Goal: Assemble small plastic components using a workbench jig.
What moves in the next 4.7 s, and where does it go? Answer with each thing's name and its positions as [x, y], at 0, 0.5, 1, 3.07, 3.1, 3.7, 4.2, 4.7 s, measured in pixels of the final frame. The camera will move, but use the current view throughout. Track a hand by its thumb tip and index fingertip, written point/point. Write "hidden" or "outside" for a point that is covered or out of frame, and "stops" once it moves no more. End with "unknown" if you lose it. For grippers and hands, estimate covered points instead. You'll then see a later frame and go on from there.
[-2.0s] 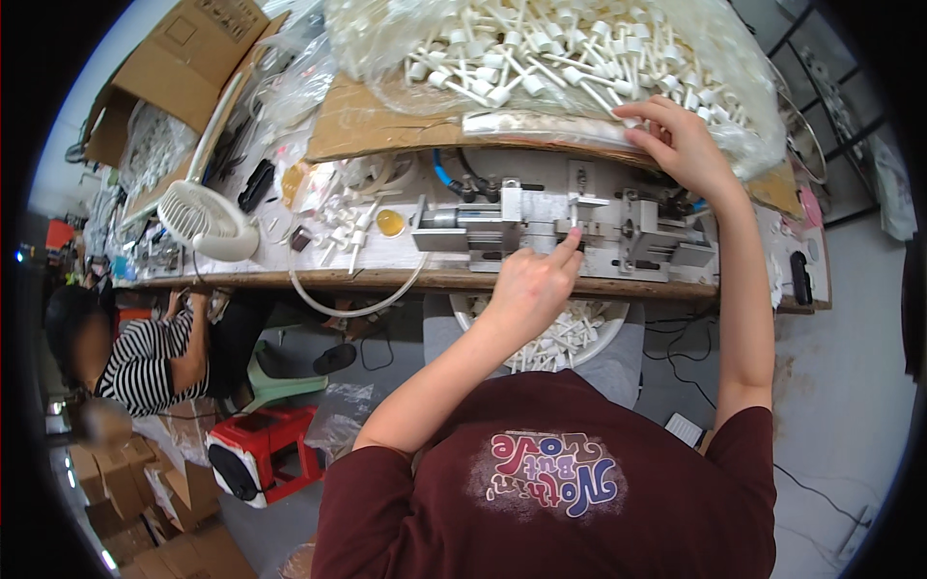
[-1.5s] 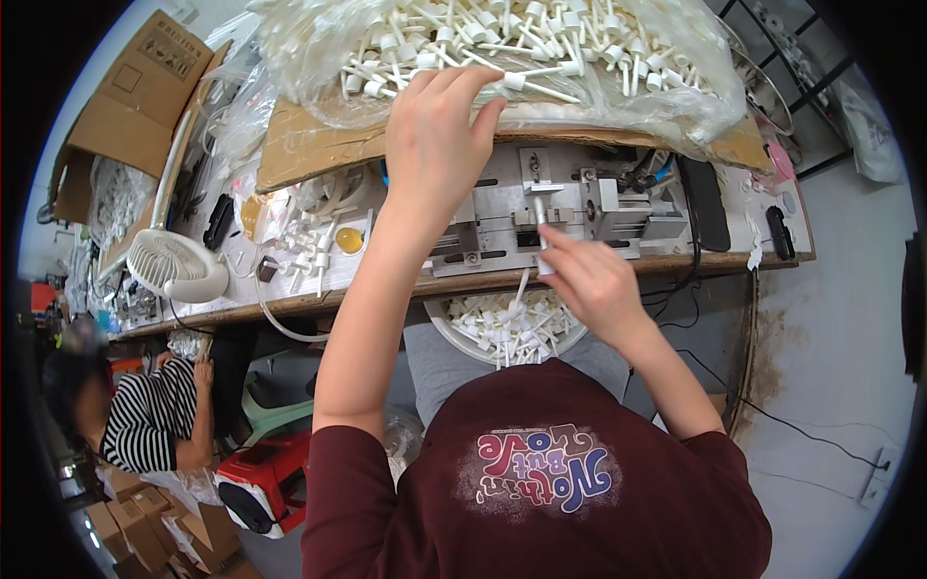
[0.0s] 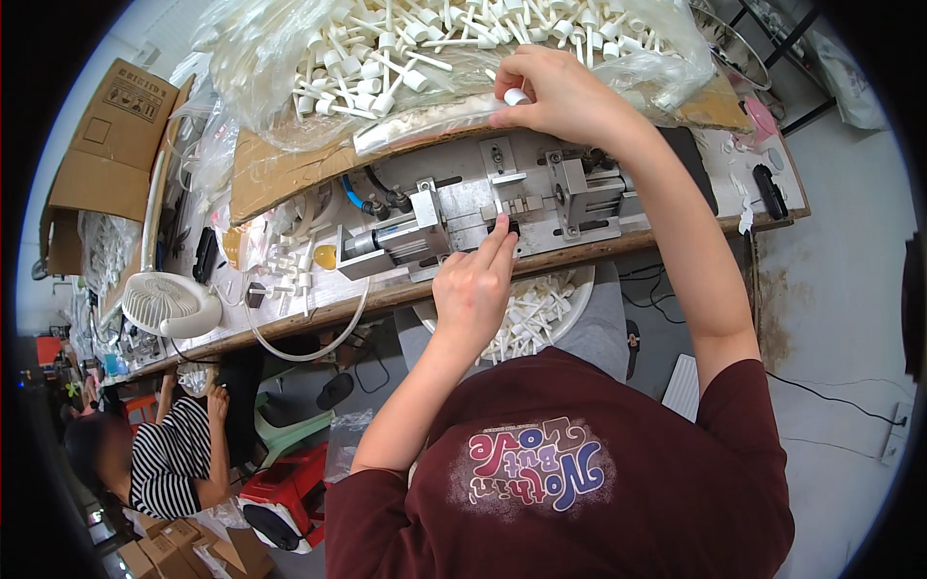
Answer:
white plastic stemmed cap: [514, 97] [533, 218] [499, 205] hidden hidden hidden hidden hidden
white plastic stemmed cap: hidden hidden [413, 77] [497, 210] [497, 208] [509, 268] hidden hidden
white plastic stemmed cap: hidden hidden hidden [511, 14] [521, 11] [492, 202] [500, 212] [505, 228]
white plastic stemmed cap: hidden hidden hidden hidden hidden [562, 184] [574, 127] [538, 210]
left hand: [507, 261]/[510, 238] [472, 193]/[460, 163] [431, 80]/[406, 62] [509, 269]/[510, 245] [509, 269]/[509, 245] [478, 232]/[480, 194] [513, 271]/[512, 244] [522, 245]/[507, 217]
right hand: [498, 113]/[505, 92] [546, 255]/[543, 233] [523, 260]/[517, 248] [529, 38]/[523, 36] [533, 36]/[529, 40] [560, 190]/[555, 177] [578, 158]/[565, 120] [548, 252]/[550, 223]

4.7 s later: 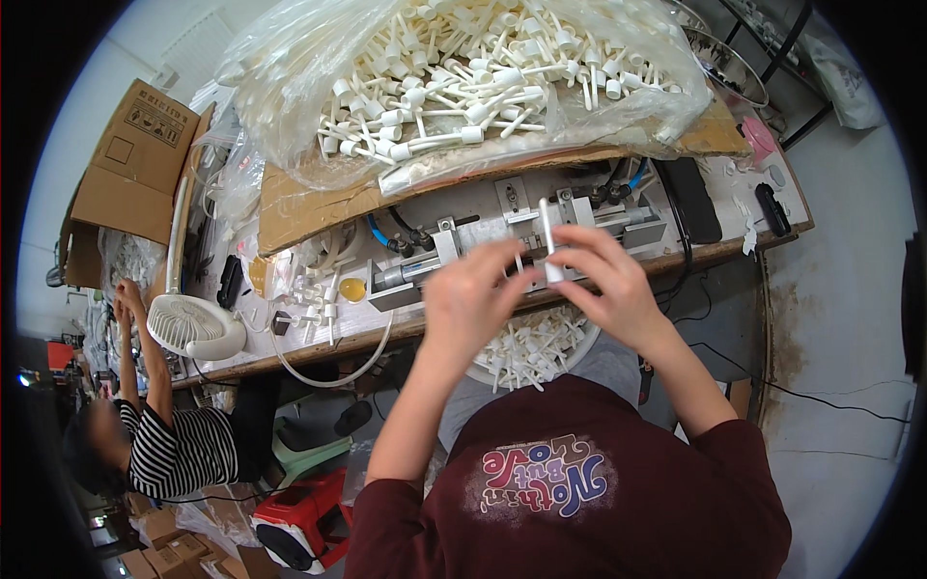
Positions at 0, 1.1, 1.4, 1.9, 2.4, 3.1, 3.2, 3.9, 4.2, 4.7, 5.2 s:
white plastic stemmed cap: [549, 246] [511, 244] hidden hidden hidden hidden hidden hidden hidden hidden hidden
white plastic stemmed cap: hidden [475, 213] [516, 264] [515, 244] [515, 237] hidden hidden hidden hidden hidden hidden
white plastic stemmed cap: hidden hidden hidden [493, 78] [550, 35] [579, 117] [605, 102] [613, 179] [602, 207] [541, 282] [514, 247]
white plastic stemmed cap: hidden hidden hidden hidden hidden [610, 116] [629, 121] [637, 194] [627, 222] [564, 274] [597, 227]
white plastic stemmed cap: hidden hidden hidden hidden hidden [484, 176] [457, 116] [508, 262] [514, 247] hidden hidden
left hand: [534, 278]/[520, 253] [486, 249]/[479, 221] [520, 307]/[519, 283] [523, 299]/[524, 280] [527, 296]/[524, 275] [497, 188]/[478, 152] [477, 123]/[447, 89] [520, 302]/[514, 279] [521, 296]/[525, 275] [540, 300]/[536, 260] [525, 295]/[528, 275]
right hand: [559, 285]/[560, 258] [528, 294]/[522, 279] [496, 123]/[492, 90] [501, 93]/[497, 69] [547, 24]/[542, 31] [578, 104]/[565, 100] [584, 112]/[575, 97] [607, 187]/[603, 158] [604, 213]/[596, 186] [565, 276]/[549, 259] [579, 256]/[582, 212]

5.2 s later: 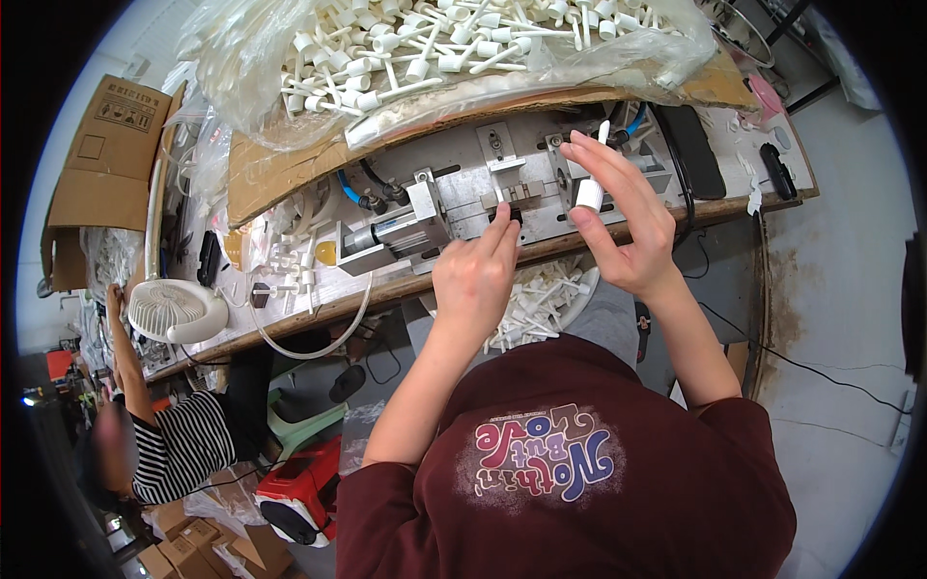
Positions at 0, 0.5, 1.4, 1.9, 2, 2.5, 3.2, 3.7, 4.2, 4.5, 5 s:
white plastic stemmed cap: [501, 198] [509, 220] hidden hidden hidden hidden hidden hidden hidden hidden hidden
white plastic stemmed cap: [594, 174] [528, 220] [504, 228] hidden hidden hidden hidden hidden hidden hidden hidden
white plastic stemmed cap: hidden hidden [398, 104] [396, 214] [403, 223] [410, 248] [432, 256] [458, 242] [466, 228] [499, 202] [498, 193]
white plastic stemmed cap: hidden hidden [438, 148] hidden hidden hidden hidden [500, 193] [504, 216] hidden hidden
white plastic stemmed cap: hidden hidden hidden hidden hidden hidden hidden hidden hidden [502, 62] [530, 121]
left hand: [514, 250]/[517, 228] [464, 129]/[453, 94] [414, 123]/[397, 88] [419, 256]/[403, 225] [424, 263]/[412, 234] [436, 289]/[420, 262] [452, 297]/[441, 272] [476, 288]/[467, 259] [480, 272]/[474, 240] [512, 258]/[512, 232] [517, 251]/[515, 226]
right hand: [573, 207]/[577, 157] [551, 259]/[542, 239] [463, 125]/[471, 112] [463, 192]/[457, 186] [458, 195]/[453, 191] [484, 238]/[474, 217] [481, 256]/[470, 240] [526, 254]/[519, 238] [518, 197]/[514, 184] [518, 43]/[508, 32] [536, 149]/[534, 130]

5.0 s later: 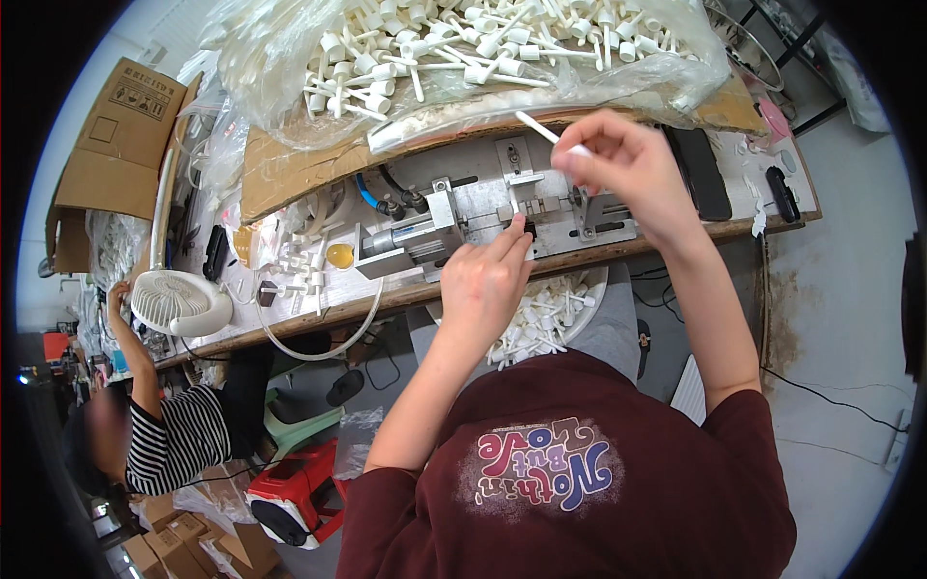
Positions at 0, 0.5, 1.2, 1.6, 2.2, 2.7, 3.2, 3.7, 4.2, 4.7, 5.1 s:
white plastic stemmed cap: [553, 138] [517, 213] hidden hidden hidden hidden hidden hidden hidden hidden hidden
white plastic stemmed cap: hidden [497, 73] [517, 219] [515, 205] [518, 236] hidden hidden hidden hidden hidden hidden
white plastic stemmed cap: hidden hidden [521, 68] [516, 97] [537, 225] [513, 203] [521, 269] hidden hidden hidden hidden
white plastic stemmed cap: hidden hidden hidden hidden hidden [502, 88] [500, 217] [515, 205] [522, 225] hidden hidden
white plastic stemmed cap: hidden hidden hidden hidden hidden hidden hidden [508, 80] [562, 194] [517, 205] [515, 199]
left hand: [529, 263]/[529, 238] [493, 89]/[493, 65] [522, 264]/[521, 232] [526, 262]/[528, 237] [489, 109]/[482, 84] [524, 93]/[497, 77] [509, 272]/[508, 246] [521, 261]/[522, 239] [501, 187]/[482, 168] [462, 79]/[445, 66] [495, 81]/[468, 57]
right hand: [558, 165]/[556, 147] [544, 272]/[537, 251] [525, 82]/[531, 62] [506, 103]/[507, 86] [550, 266]/[548, 244] [534, 259]/[528, 245] [514, 60]/[535, 31] [515, 80]/[516, 59] [565, 233]/[563, 208] [542, 263]/[525, 241] [531, 260]/[523, 241]

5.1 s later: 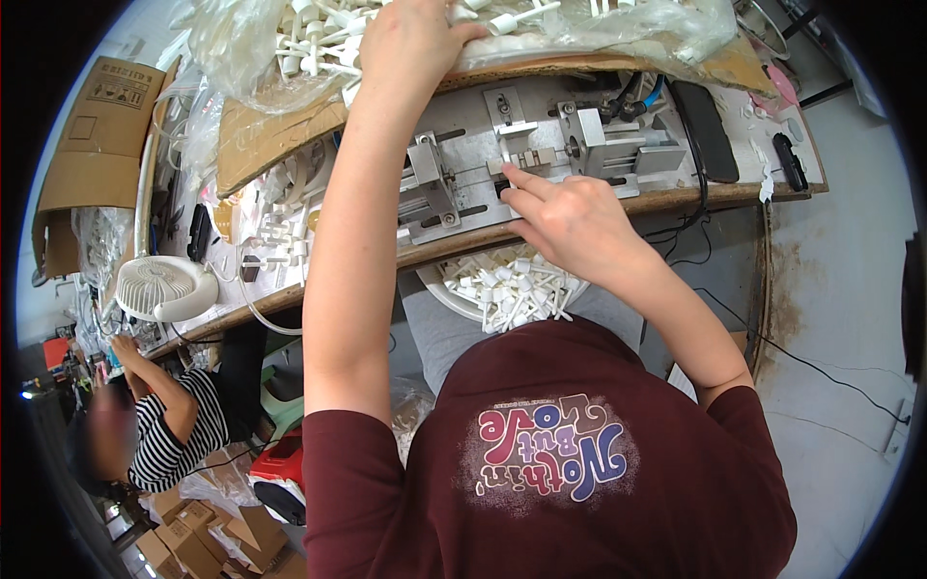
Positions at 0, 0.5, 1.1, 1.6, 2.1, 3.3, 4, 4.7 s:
white plastic stemmed cap: hidden [495, 105] [506, 158] [510, 219] hidden hidden hidden hidden
white plastic stemmed cap: hidden [495, 24] [512, 50] [513, 167] [505, 159] hidden hidden hidden
white plastic stemmed cap: hidden hidden hidden hidden hidden [538, 186] [509, 172] [511, 182]
left hand: [480, 31]/[449, 9] [509, 153]/[501, 117] [521, 222]/[520, 196] [393, 40]/[408, 17] outside [497, 269]/[494, 262] [479, 330]/[481, 319] [504, 255]/[501, 222]
right hand: [524, 219]/[515, 198] [482, 28]/[512, 10] [504, 67]/[513, 44] [546, 231]/[536, 211] [525, 222]/[519, 203] [542, 232]/[543, 201] [529, 233]/[523, 214] [504, 35]/[490, 6]

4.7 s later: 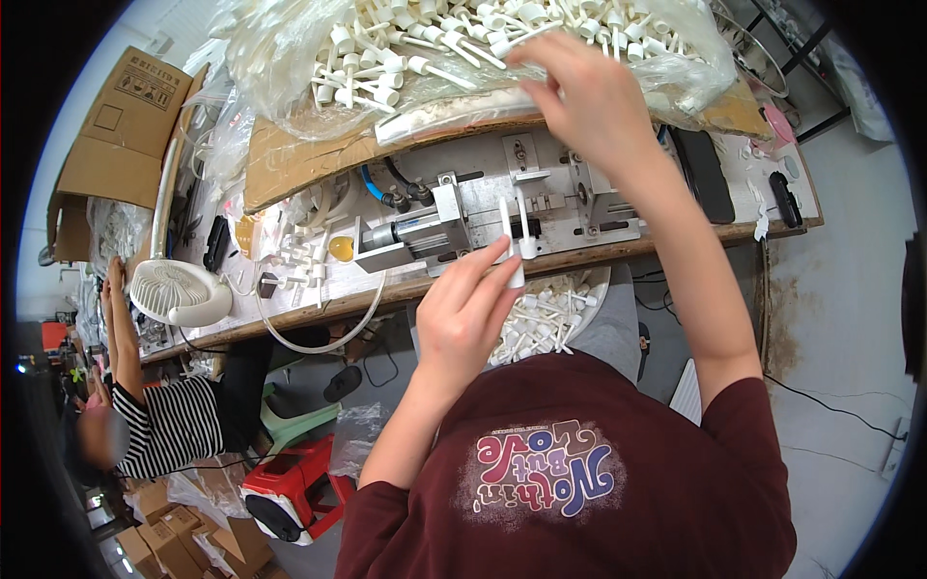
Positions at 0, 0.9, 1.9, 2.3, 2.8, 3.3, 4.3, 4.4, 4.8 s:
white plastic stemmed cap: [510, 243] [523, 220] hidden hidden hidden hidden hidden hidden hidden
white plastic stemmed cap: hidden [547, 154] [519, 201] [514, 259] hidden hidden hidden hidden hidden
white plastic stemmed cap: hidden [570, 167] [564, 219] [519, 209] hidden hidden hidden hidden hidden
white plastic stemmed cap: hidden hidden hidden hidden [456, 96] [527, 241] [517, 194] [519, 195] [527, 273]
white plastic stemmed cap: hidden hidden hidden hidden hidden hidden [517, 51] [532, 66] [530, 213]
white plastic stemmed cap: hidden hidden hidden hidden hidden hidden [539, 34] [554, 47] [559, 149]
left hand: [514, 291]/[514, 260] [539, 246]/[521, 211] [534, 261]/[534, 234] [423, 59]/[443, 38] [458, 103]/[448, 95] [531, 285]/[536, 253] [530, 261]/[530, 237] [530, 261]/[532, 233] [520, 249]/[515, 206]
right hand: [525, 86]/[514, 58] [555, 167]/[528, 134] [565, 259]/[569, 224] [544, 265]/[540, 255] [515, 225]/[521, 198] [459, 49]/[500, 12] [558, 49]/[554, 38] [570, 68]/[567, 55] [580, 152]/[561, 130]

